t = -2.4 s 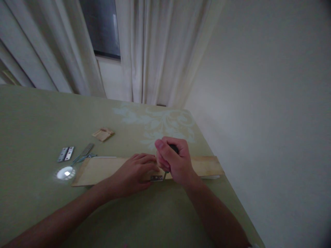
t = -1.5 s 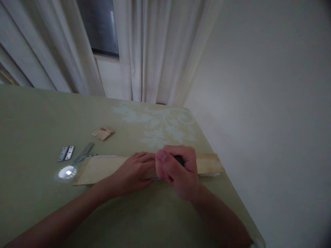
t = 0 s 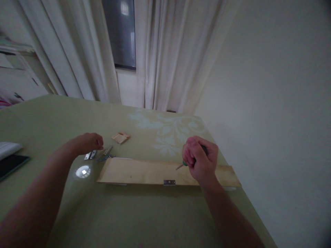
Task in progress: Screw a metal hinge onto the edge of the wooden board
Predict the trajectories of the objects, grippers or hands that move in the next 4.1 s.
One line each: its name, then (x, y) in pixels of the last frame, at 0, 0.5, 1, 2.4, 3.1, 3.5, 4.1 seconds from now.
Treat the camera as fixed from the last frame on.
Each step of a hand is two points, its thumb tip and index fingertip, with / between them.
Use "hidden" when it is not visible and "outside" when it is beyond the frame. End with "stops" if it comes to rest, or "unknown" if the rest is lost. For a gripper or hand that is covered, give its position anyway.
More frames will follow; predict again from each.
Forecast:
green and black screwdriver: (188, 162) (188, 160) (190, 157) (201, 161) (193, 159) (193, 158) (192, 163)
left hand: (101, 147)/(101, 148) (98, 156)/(100, 156) (92, 149)/(94, 151) (169, 174)/(172, 181) (169, 181)/(171, 181) (170, 181)/(171, 182) (172, 184)/(175, 182)
right hand: (188, 138)/(190, 158) (185, 141)/(188, 162) (181, 139)/(185, 160) (182, 149)/(189, 168) (176, 145)/(188, 162) (180, 143)/(188, 163) (181, 166)/(188, 175)

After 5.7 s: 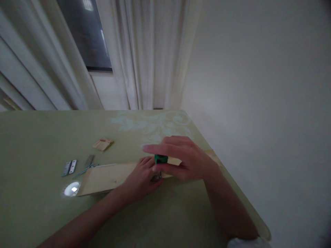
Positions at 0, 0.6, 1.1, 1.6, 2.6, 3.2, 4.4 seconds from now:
green and black screwdriver: (161, 163) (161, 161) (163, 160) (156, 167) (157, 167) (156, 169) (167, 165)
small metal screw: hidden hidden (154, 178) (145, 180) (144, 176) (144, 174) (150, 171)
right hand: (155, 166)/(144, 149) (151, 162)/(144, 148) (153, 160)/(154, 148) (147, 172)/(145, 156) (159, 171)/(152, 156) (160, 168)/(150, 161) (168, 161)/(159, 152)

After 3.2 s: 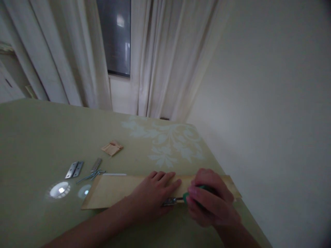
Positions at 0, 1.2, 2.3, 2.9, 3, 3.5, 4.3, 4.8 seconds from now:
green and black screwdriver: (189, 198) (202, 195) (198, 186) (200, 193) (197, 186) stops
small metal screw: (174, 200) (181, 198) stops
right hand: (191, 196)/(183, 186) (202, 189)/(193, 176) (205, 187)/(191, 160) (198, 187)/(193, 166) (201, 189)/(190, 161) (204, 190)/(189, 162) (205, 187)/(189, 159) (204, 186)/(188, 161)

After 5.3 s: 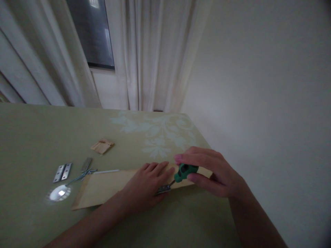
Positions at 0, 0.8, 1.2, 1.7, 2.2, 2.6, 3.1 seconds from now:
green and black screwdriver: (182, 174) (183, 178) (180, 183) (177, 174) (178, 175) (180, 174) (183, 180)
right hand: (190, 178)/(175, 160) (182, 180)/(185, 178) (187, 186)/(189, 186) (180, 173)/(182, 174) (182, 177)/(190, 173) (186, 176)/(193, 170) (184, 181)/(189, 172)

